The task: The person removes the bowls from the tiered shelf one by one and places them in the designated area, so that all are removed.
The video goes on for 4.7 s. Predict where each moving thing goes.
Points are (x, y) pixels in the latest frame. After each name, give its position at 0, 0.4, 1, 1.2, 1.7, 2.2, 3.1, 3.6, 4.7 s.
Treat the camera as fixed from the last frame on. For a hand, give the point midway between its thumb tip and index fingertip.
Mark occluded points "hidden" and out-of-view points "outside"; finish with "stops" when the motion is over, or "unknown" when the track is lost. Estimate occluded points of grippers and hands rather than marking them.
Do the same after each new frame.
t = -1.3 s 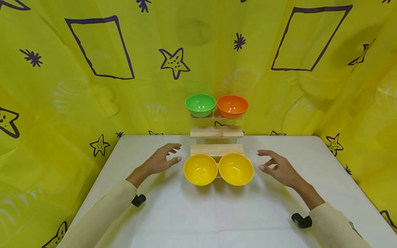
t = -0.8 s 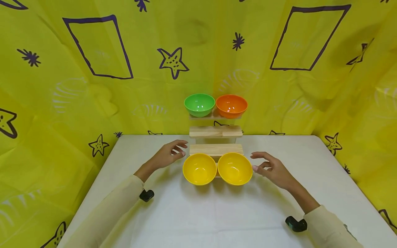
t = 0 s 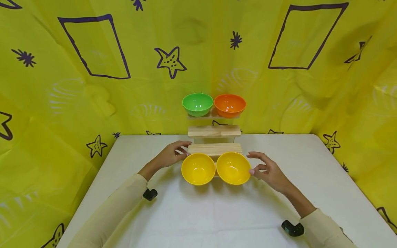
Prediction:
right hand: (252, 163) (250, 165) (244, 169) (242, 169) (241, 169) (241, 169) (242, 169) (242, 169) (246, 170)

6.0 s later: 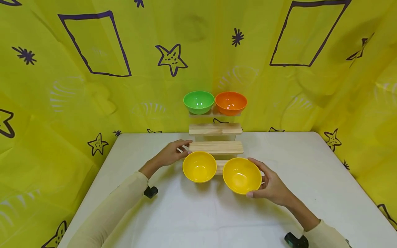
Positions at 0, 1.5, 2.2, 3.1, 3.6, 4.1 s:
yellow plastic bowl: (242, 176) (239, 193) (227, 203) (215, 211) (205, 217) (192, 220)
right hand: (251, 177) (248, 191) (235, 201) (222, 208) (212, 213) (199, 216)

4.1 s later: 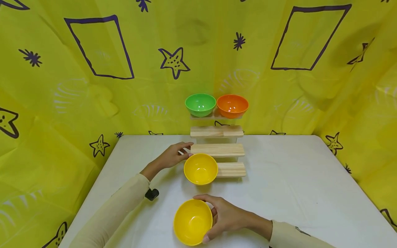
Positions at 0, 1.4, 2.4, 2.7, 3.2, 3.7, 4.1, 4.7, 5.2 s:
yellow plastic bowl: (193, 222) (172, 217) stops
right hand: (200, 218) (181, 214) (198, 213) (210, 212) (221, 199) (227, 181) (223, 176) (215, 171) (211, 168)

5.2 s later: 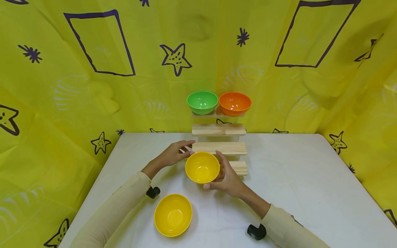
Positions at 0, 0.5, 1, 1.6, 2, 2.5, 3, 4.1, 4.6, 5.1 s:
yellow plastic bowl: (202, 167) (202, 167) (202, 168) (206, 169) (209, 170) (210, 174) (214, 179) (215, 194) (215, 203) (215, 207)
right hand: (213, 167) (209, 167) (208, 168) (212, 168) (214, 171) (217, 175) (220, 180) (223, 194) (223, 203) (222, 206)

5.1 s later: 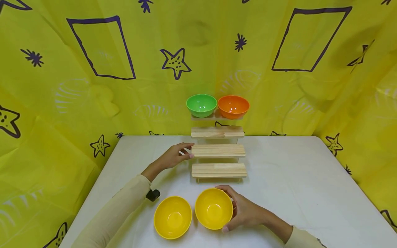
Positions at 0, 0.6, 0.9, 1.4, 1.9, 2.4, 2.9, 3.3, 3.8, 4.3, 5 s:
right hand: (221, 208) (219, 211) (220, 212) (220, 213) (221, 212) (228, 195) (243, 159) (250, 135) (255, 115) (253, 105) (246, 104)

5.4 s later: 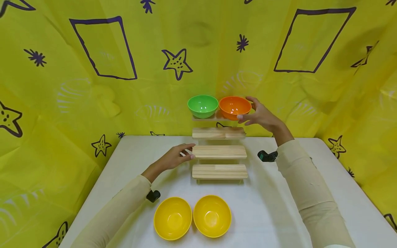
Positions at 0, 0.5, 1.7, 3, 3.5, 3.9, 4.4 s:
orange plastic bowl: (235, 107) (235, 108) (237, 110) (243, 128) (246, 138) (249, 146) (254, 150)
right hand: (245, 105) (243, 105) (246, 107) (251, 128) (255, 139) (258, 147) (263, 151)

